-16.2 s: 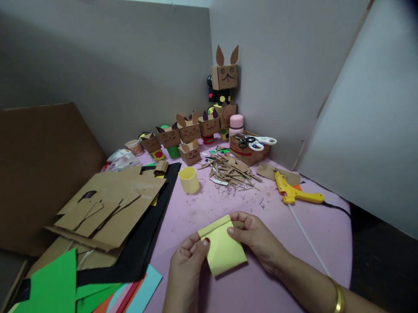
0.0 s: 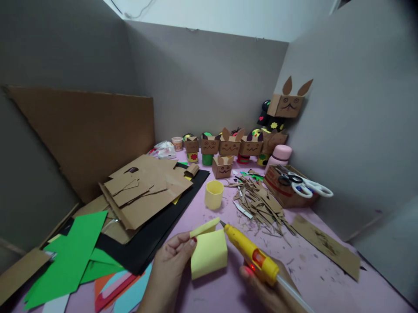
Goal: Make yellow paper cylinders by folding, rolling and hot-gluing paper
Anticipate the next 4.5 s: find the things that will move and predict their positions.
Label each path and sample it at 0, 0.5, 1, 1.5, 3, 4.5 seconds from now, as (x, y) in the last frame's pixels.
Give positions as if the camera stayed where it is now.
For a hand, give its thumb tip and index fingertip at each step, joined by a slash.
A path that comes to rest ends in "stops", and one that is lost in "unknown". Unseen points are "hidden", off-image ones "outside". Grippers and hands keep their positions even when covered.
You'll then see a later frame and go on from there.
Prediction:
folded yellow paper sheet: (209, 250) (206, 247) (208, 248) (211, 249) (226, 268) (225, 267)
yellow hot glue gun: (253, 255) (260, 242) (319, 241) (325, 246) (340, 256) (340, 256)
right hand: (240, 267)/(249, 275) (243, 249)/(252, 255) (317, 252)/(314, 232) (326, 260)/(322, 239) (238, 247)/(241, 266) (243, 237)/(237, 255)

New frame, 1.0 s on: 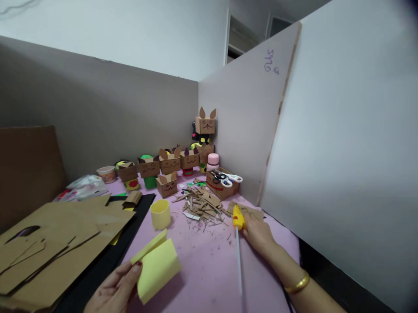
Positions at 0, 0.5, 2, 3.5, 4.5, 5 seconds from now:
folded yellow paper sheet: (159, 271) (161, 270) (176, 276) stops
right hand: (244, 226)/(241, 214) (250, 228)/(246, 216) (184, 251)/(189, 266) (189, 243)/(186, 261) (186, 252)/(189, 258) (187, 252)/(188, 259)

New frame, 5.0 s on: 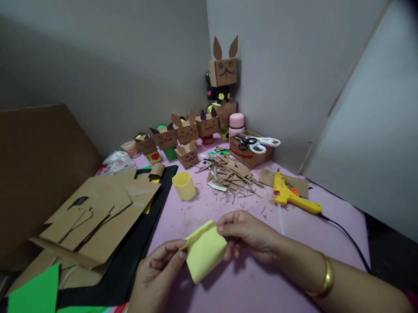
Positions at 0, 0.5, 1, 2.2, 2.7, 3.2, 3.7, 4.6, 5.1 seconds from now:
folded yellow paper sheet: (205, 251) (205, 250) (203, 249) (203, 255) (201, 249) (200, 248) (200, 248) (201, 246) (200, 243)
left hand: (188, 250)/(189, 247) (188, 251)/(189, 248) (187, 247)/(188, 243) (186, 244)/(185, 240) (186, 246)/(183, 240) (185, 246)/(180, 239) (186, 243)/(181, 236) stops
right hand: (214, 230)/(216, 235) (215, 218)/(214, 235) (212, 235)/(214, 238) (213, 243)/(213, 246) (215, 239)/(211, 243) (214, 236)/(212, 240) (215, 239)/(214, 244) (216, 237)/(213, 239) (216, 234)/(213, 238)

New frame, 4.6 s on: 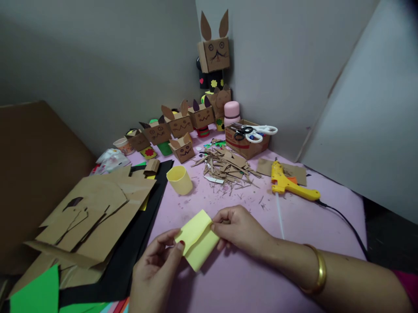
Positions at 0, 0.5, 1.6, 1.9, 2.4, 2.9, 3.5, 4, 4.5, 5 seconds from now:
folded yellow paper sheet: (197, 240) (197, 237) (193, 227) (195, 228) (195, 233) (195, 236) (194, 236) (191, 237) (191, 236) (189, 240)
left hand: (187, 242)/(178, 233) (185, 242)/(178, 232) (184, 242)/(172, 232) (190, 241)/(174, 227) (194, 246)/(194, 230) (190, 248)/(193, 234) (194, 247)/(190, 229) (191, 249)/(186, 232) (175, 251)/(185, 233) (182, 256)/(190, 260)
right hand: (213, 230)/(210, 233) (212, 228)/(209, 231) (210, 228)/(205, 233) (210, 241)/(205, 239) (209, 254)/(203, 248) (214, 250)/(202, 248) (213, 248)/(203, 249) (212, 249)/(204, 253) (208, 234)/(211, 250) (203, 231)/(207, 241)

